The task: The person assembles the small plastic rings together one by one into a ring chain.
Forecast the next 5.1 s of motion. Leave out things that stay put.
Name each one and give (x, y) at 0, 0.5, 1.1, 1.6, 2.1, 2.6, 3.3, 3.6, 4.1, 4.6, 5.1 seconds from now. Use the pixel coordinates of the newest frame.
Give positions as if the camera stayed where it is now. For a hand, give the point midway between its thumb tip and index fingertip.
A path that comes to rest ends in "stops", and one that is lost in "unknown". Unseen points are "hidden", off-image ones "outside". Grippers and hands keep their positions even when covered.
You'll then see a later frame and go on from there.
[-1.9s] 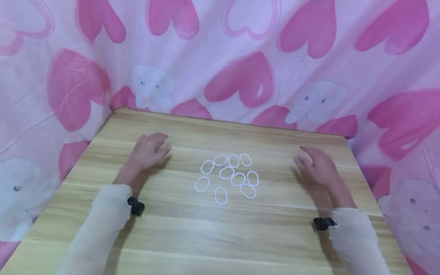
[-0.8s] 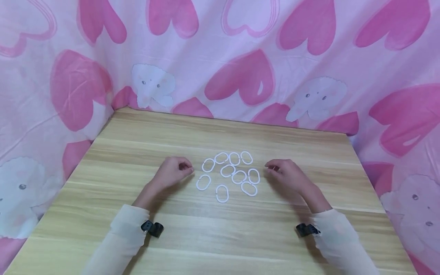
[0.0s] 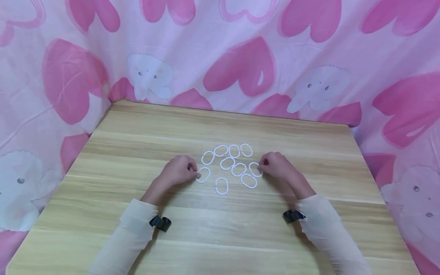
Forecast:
white plastic C-shaped ring: (203, 175) (200, 174) (198, 171) (200, 165) (201, 159) (205, 161) (212, 167) stops
white plastic C-shaped ring: (255, 170) (259, 169) (259, 167) (259, 162) (256, 159) (247, 158) (227, 160) (224, 159) stops
left hand: (197, 176) (195, 173) (194, 168) (198, 162) (198, 157) (202, 158) (211, 163) stops
right hand: (260, 168) (263, 166) (263, 164) (263, 159) (260, 156) (251, 155) (231, 156) (228, 156) (224, 157) stops

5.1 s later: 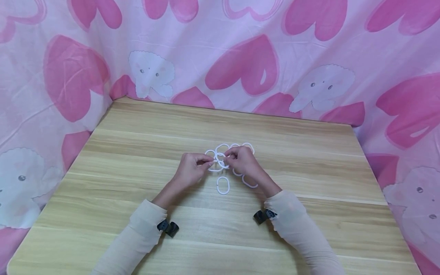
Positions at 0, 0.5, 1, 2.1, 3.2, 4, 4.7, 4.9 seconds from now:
white plastic C-shaped ring: (215, 166) (215, 165) (214, 165) (202, 173) (203, 181) stops
white plastic C-shaped ring: (222, 160) (221, 161) (219, 163) (213, 170) (210, 172) stops
left hand: (214, 163) (213, 162) (211, 162) (198, 171) (207, 169) stops
right hand: (225, 159) (223, 159) (222, 159) (213, 165) (214, 164) (208, 155) stops

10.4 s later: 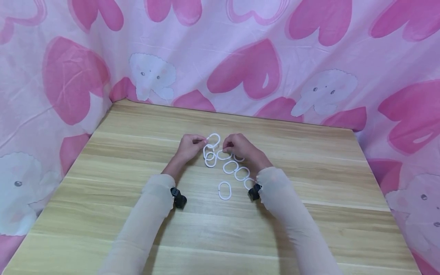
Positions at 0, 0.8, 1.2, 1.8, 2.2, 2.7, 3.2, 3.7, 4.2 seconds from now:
white plastic C-shaped ring: (210, 160) (213, 160) (214, 160) (214, 160) (215, 160) (218, 159) (219, 157) (221, 153) (223, 152)
white plastic C-shaped ring: (208, 153) (209, 153) (209, 153) (209, 154) (210, 154) (211, 154) (213, 152) (217, 148) (219, 146)
white plastic C-shaped ring: (224, 154) (226, 146) (226, 138) (217, 136) (215, 136) (213, 137) (217, 136) (222, 134) (226, 134)
left hand: (207, 141) (207, 142) (207, 143) (208, 144) (208, 144) (208, 144) (208, 144) (208, 143) (215, 153)
right hand: (224, 151) (227, 143) (229, 134) (221, 134) (219, 134) (217, 135) (220, 135) (226, 136) (230, 135)

